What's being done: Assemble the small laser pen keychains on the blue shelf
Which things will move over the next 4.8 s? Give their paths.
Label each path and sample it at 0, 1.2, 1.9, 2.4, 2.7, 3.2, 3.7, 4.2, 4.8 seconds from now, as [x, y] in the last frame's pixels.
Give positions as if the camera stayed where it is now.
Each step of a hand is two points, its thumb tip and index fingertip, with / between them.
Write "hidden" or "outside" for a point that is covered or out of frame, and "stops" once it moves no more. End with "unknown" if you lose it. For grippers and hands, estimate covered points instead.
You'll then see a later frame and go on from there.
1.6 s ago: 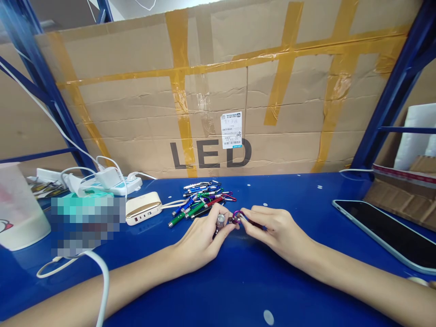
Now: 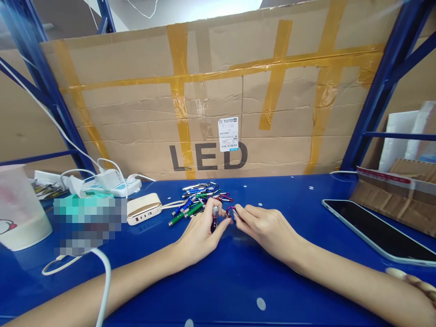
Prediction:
purple laser pen body: [215, 218] [213, 215] [210, 214] [211, 215] [212, 216] [210, 214] [211, 215] [205, 213] [208, 214]
left hand: [228, 218]/[222, 214] [231, 218]/[222, 212] [232, 219]/[217, 210] [234, 221]/[222, 211] [231, 217]/[221, 212] [230, 216]/[218, 211] [231, 215]/[220, 211] [230, 216]/[210, 209] [236, 223]/[215, 210]

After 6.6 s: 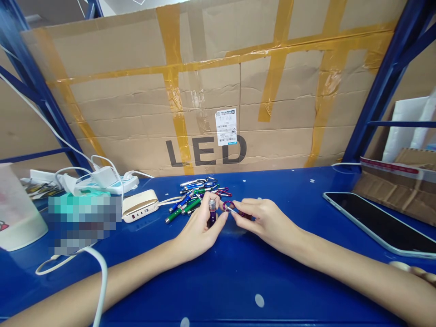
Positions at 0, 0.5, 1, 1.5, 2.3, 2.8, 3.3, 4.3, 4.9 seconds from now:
purple laser pen body: [212, 213] [210, 210] [208, 207] [206, 201] [212, 205] [212, 207] [212, 209] [220, 221] [219, 217]
purple carabiner with end cap: [228, 207] [228, 206] [239, 195] hidden hidden [243, 199] [243, 199] [246, 201] [234, 208]
left hand: [226, 211]/[219, 210] [228, 213]/[218, 207] [223, 212]/[214, 203] [218, 213]/[210, 202] [218, 202]/[220, 209] [220, 213]/[227, 203] [221, 213]/[221, 198] [226, 223]/[228, 214] [225, 214]/[222, 208]
right hand: [232, 213]/[233, 220] [232, 211]/[232, 213] [239, 200]/[246, 216] [244, 202]/[239, 197] [235, 213]/[229, 213] [237, 212]/[232, 213] [237, 213]/[232, 213] [251, 196]/[243, 193] [238, 204]/[228, 202]

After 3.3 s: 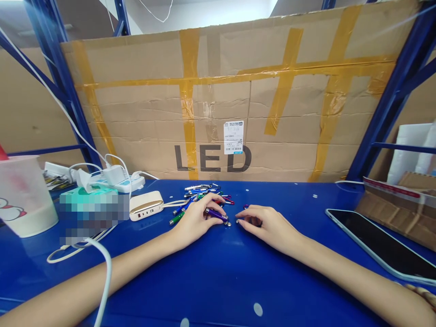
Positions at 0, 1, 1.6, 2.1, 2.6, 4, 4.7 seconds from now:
purple laser pen body: [216, 214] [223, 227] stops
purple carabiner with end cap: [246, 208] [248, 210] [237, 216] stops
left hand: [225, 219]/[225, 204] [229, 229]/[231, 221] [228, 221]/[225, 215] [207, 211]/[203, 205] [204, 203]/[209, 201] [215, 201]/[221, 195] [210, 187]/[220, 185]
right hand: [240, 221]/[235, 221] [254, 205]/[246, 202] [242, 212]/[231, 209] [250, 203]/[242, 195] [252, 203]/[246, 197] [235, 214]/[230, 198] [221, 181]/[222, 192]

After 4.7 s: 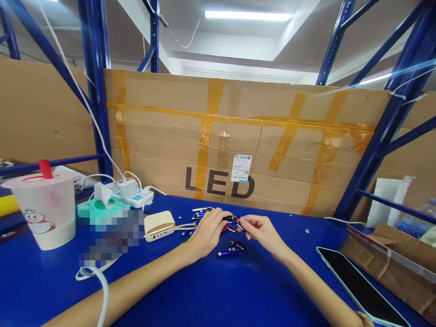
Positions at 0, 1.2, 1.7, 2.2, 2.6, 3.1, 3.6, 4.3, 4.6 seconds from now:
black laser pen body: [225, 219] [219, 249] [218, 251] [218, 253] [219, 251] [221, 257] [218, 250] [221, 247] [222, 247]
black carabiner with end cap: [239, 222] [234, 251] [235, 252] [235, 253] [235, 244] [237, 239] [250, 229] hidden hidden
left hand: [225, 222]/[233, 221] [231, 244]/[231, 251] [230, 244]/[229, 253] [229, 245]/[228, 255] [228, 244]/[229, 249] [232, 249]/[229, 254] [228, 243]/[226, 248] [231, 242]/[231, 244] [230, 243]/[231, 249]
right hand: [237, 220]/[234, 226] [232, 256]/[226, 258] [233, 254]/[228, 260] [232, 254]/[228, 261] [237, 244]/[230, 250] [240, 239]/[234, 247] [246, 230]/[246, 234] [233, 234]/[230, 239] [232, 233]/[229, 239]

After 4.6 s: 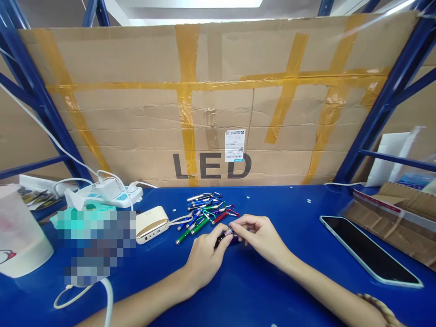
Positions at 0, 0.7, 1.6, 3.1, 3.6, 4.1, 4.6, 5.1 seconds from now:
black laser pen body: [222, 237] [223, 232] [220, 227] [233, 243] [229, 253] stops
left hand: [230, 233]/[232, 238] [229, 230]/[234, 232] [221, 226]/[220, 225] [235, 248]/[238, 239] [212, 221]/[218, 219] [216, 226]/[223, 223] [212, 224]/[219, 218] [214, 220]/[225, 213]
right hand: [230, 224]/[228, 229] [233, 221]/[231, 227] [244, 209]/[242, 212] [244, 219]/[239, 220] [246, 220]/[241, 220] [252, 208]/[245, 205] [251, 210]/[244, 209] [234, 228]/[231, 216]

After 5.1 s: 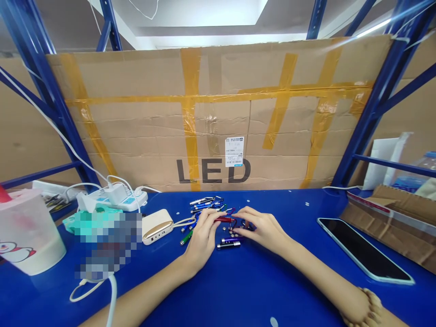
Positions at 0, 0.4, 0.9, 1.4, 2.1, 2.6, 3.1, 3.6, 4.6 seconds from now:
black laser pen body: [229, 245] [229, 245] [229, 245] [229, 245] [229, 245] [230, 254] [233, 242] [235, 243] hidden
red laser pen keychain: [225, 220] [226, 217] [226, 225] [229, 222] [244, 213] [250, 208] [243, 217] [222, 232] [224, 235]
left hand: [216, 221]/[226, 214] [216, 220]/[225, 209] [217, 216]/[223, 217] [221, 218]/[225, 219] [230, 232]/[226, 231] [235, 258]/[232, 252] [232, 238]/[232, 225] [225, 230]/[226, 233] [228, 231]/[228, 235]
right hand: [235, 228]/[232, 218] [240, 218]/[236, 217] [239, 221]/[232, 220] [238, 226]/[233, 219] [254, 202]/[248, 200] [259, 195]/[252, 197] [247, 204]/[238, 203] [238, 218]/[227, 216] [233, 240]/[226, 231]

